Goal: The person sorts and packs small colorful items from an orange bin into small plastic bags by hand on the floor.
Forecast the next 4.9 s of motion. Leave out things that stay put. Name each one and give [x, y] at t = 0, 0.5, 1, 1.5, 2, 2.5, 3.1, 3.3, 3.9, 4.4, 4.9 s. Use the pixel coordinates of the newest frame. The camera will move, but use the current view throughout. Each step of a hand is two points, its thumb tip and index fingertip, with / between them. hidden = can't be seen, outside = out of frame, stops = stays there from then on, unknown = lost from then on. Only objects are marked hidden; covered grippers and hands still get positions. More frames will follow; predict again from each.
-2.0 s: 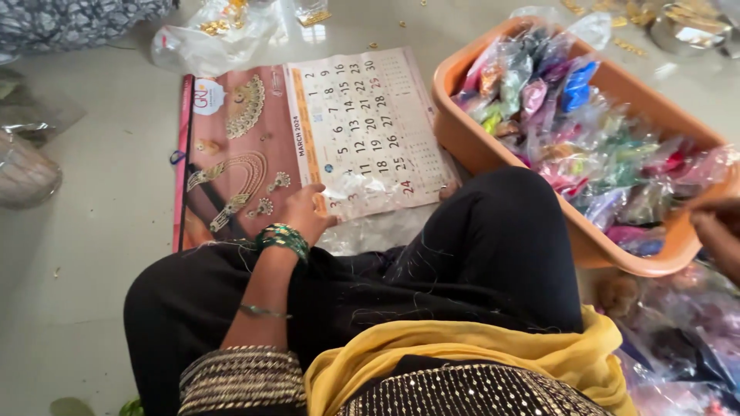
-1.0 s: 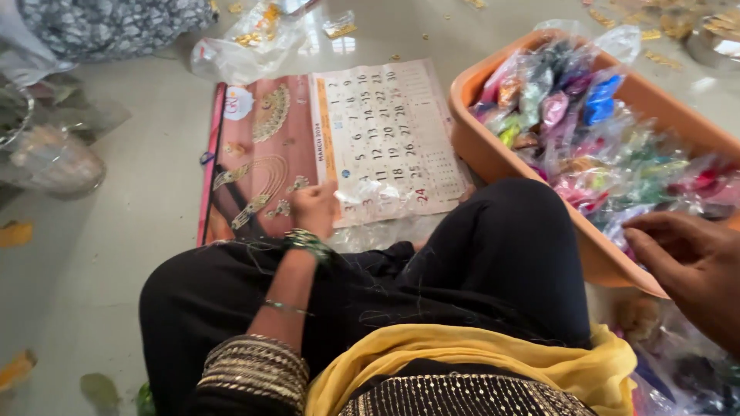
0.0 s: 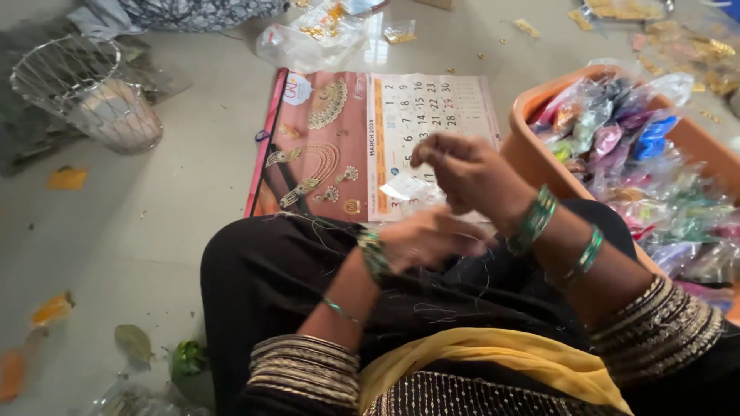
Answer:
wisp of loose thread strands: hidden hidden hidden hidden hidden hidden [293, 212] [328, 192] [389, 258] [583, 250] [590, 313]
left hand: [474, 247]/[484, 222] [418, 187]/[419, 204] [439, 234]/[437, 201] [419, 183]/[425, 202] [500, 268]/[517, 227] [365, 154]/[373, 170] [237, 145]/[252, 159] [231, 141]/[247, 154] [256, 141]/[270, 154] [295, 151]/[306, 164] [534, 288]/[549, 208]
right hand: [432, 150]/[423, 168] [470, 268]/[494, 239] [452, 223]/[448, 223] [432, 274]/[412, 249] [515, 192]/[488, 193] [668, 189]/[668, 180] [313, 218]/[314, 211] [357, 160]/[346, 166] [383, 267]/[404, 257] [621, 223]/[613, 228] [607, 329]/[623, 357]

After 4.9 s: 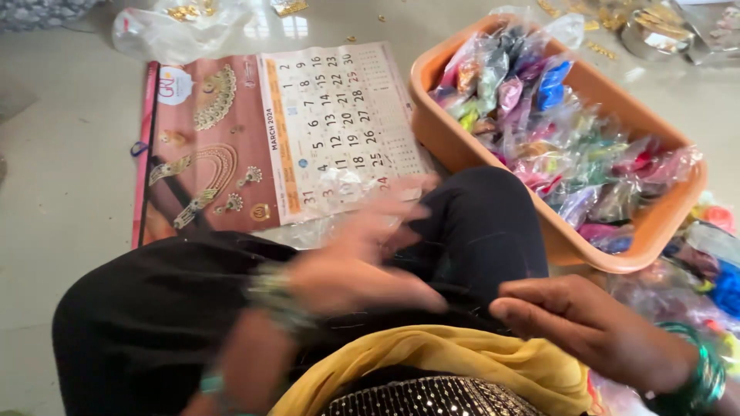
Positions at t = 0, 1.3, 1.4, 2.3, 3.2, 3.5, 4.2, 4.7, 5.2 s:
bag of grey-blue thread: hidden hidden hidden [516, 216] [511, 223] [520, 248] [494, 27] [445, 76] [447, 72]
left hand: [423, 300]/[426, 209] [405, 229]/[406, 231] [382, 233]/[380, 240] [368, 236]/[370, 205] [373, 238]/[378, 215] [364, 248]/[366, 226] [312, 238]/[311, 224] [316, 223]/[315, 217] [317, 228]/[320, 220]

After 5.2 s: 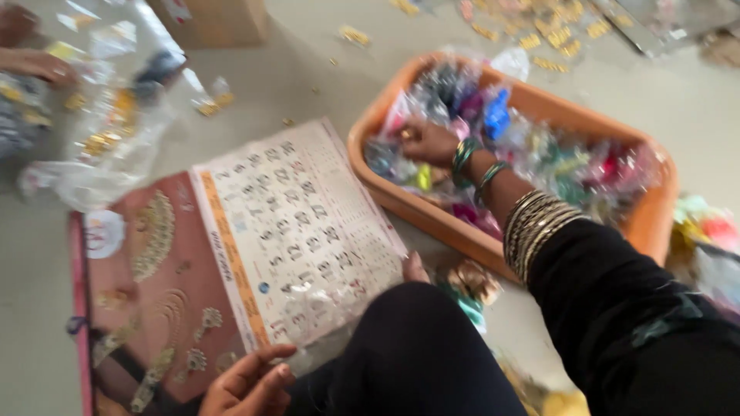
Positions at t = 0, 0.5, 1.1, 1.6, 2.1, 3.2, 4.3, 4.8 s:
bag of beige-gold thread: [473, 278] [475, 277] [453, 306] [388, 340] [423, 272] [413, 179] stops
bag of green thread: [466, 305] [466, 305] [466, 305] [466, 305] [466, 305] [467, 292] [412, 374] [472, 185]
left hand: [284, 374]/[287, 356] [303, 369]/[309, 351] [414, 333]/[411, 292] [395, 340]/[401, 320] [392, 330]/[372, 276] [320, 311]/[317, 288] [388, 376]/[385, 362] [304, 335]/[299, 311]
right hand: [406, 155]/[396, 134] [489, 307]/[466, 284] [485, 327]/[450, 295] [427, 358]/[412, 321] [467, 288]/[444, 270] [484, 287]/[463, 257] [412, 407]/[394, 356] [486, 169]/[492, 171]

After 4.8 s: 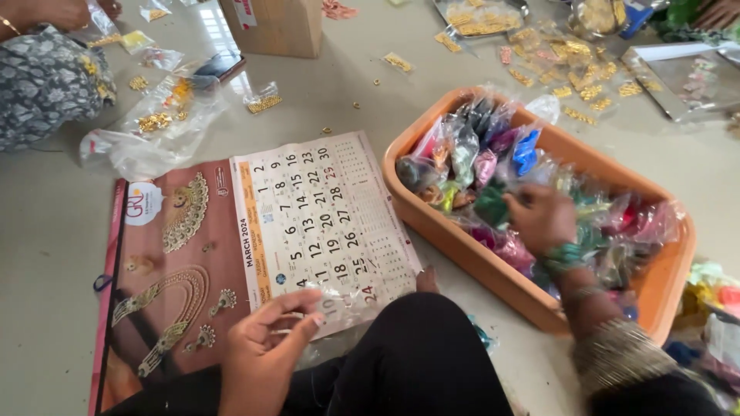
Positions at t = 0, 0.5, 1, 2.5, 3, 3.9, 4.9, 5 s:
bag of green thread: [491, 206] [433, 181] [434, 184] [442, 193] stops
bag of teal thread: [481, 335] [481, 335] [481, 335] [371, 364] [388, 321] [382, 344] [501, 210] [462, 200]
left hand: [314, 316]/[312, 293] [334, 315]/[336, 297] [333, 329]/[337, 308] [381, 351]/[394, 330] [387, 357]/[382, 304] [392, 360]/[391, 316] [353, 332]/[348, 294] [352, 332]/[350, 299]
right hand: [506, 194]/[511, 196] [428, 171]/[430, 178] [452, 183]/[446, 192] [384, 407]/[377, 362] [422, 342]/[426, 324] [394, 396]/[365, 352] [506, 192]/[505, 187] [462, 177]/[463, 176]

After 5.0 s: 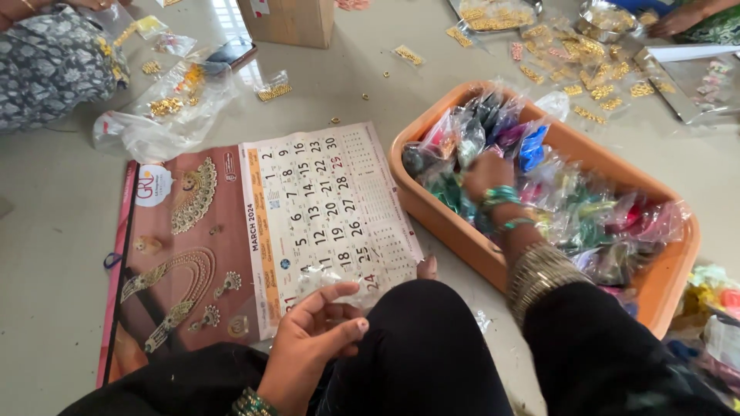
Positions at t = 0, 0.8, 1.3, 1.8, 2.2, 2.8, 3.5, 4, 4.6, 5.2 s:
bag of yellow thread: hidden hidden hidden hidden [514, 331] [508, 321] [489, 176] [499, 188] stops
tuft of loose thread strands: hidden hidden hidden hidden hidden hidden hidden [405, 372] outside [507, 405]
left hand: [358, 323]/[356, 290] [348, 316]/[348, 291] [345, 323]/[348, 296] [325, 323]/[327, 295] [330, 330]/[334, 300] [331, 331]/[334, 301] [308, 323]/[309, 296] [406, 410]/[409, 335] [402, 366]/[400, 406] [438, 377]/[455, 374]
right hand: [469, 173]/[470, 173] [478, 318]/[476, 290] [495, 286]/[490, 279] [511, 373]/[523, 343] [516, 349]/[526, 333] [534, 351]/[526, 325] [514, 171]/[500, 184] [439, 366]/[433, 413] outside outside

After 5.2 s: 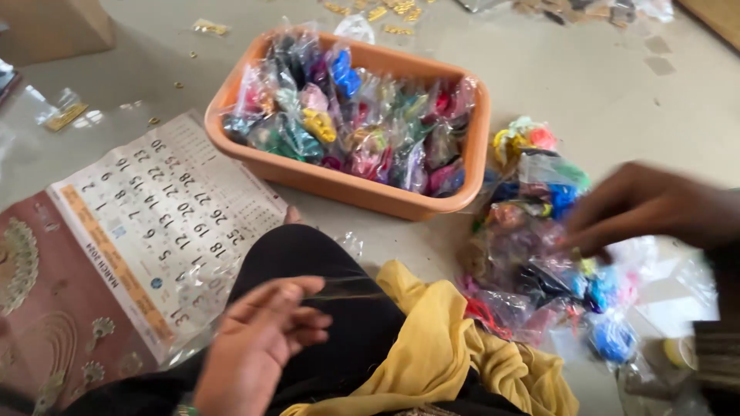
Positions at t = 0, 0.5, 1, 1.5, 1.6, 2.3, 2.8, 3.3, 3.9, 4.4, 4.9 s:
orange plastic bin: [349, 121] [349, 121] [349, 121] [349, 121] [349, 121] [355, 107] [330, 71] [317, 79] stops
heap of bagged colourful threads: [543, 243] [543, 243] [543, 243] [543, 243] [543, 243] [543, 243] [543, 243] [543, 243] [529, 233] [464, 191] [463, 189]
left hand: [278, 294]/[299, 286] [248, 304]/[255, 270] [415, 337]/[421, 349] [361, 275]/[361, 269] [328, 278]/[331, 270] [118, 344]/[122, 325] [210, 299]/[166, 267] [247, 309]/[246, 289] [206, 309]/[175, 277] [203, 314]/[174, 283] [148, 352]/[121, 335]
right hand: [584, 237]/[568, 235] [696, 212]/[676, 212] [496, 344]/[455, 335] [702, 227]/[691, 198] [652, 232]/[651, 197] [410, 206]/[447, 158] [347, 159]/[393, 123] [558, 156]/[597, 133] [587, 229]/[603, 232] [484, 185]/[505, 193] [536, 221]/[536, 216]

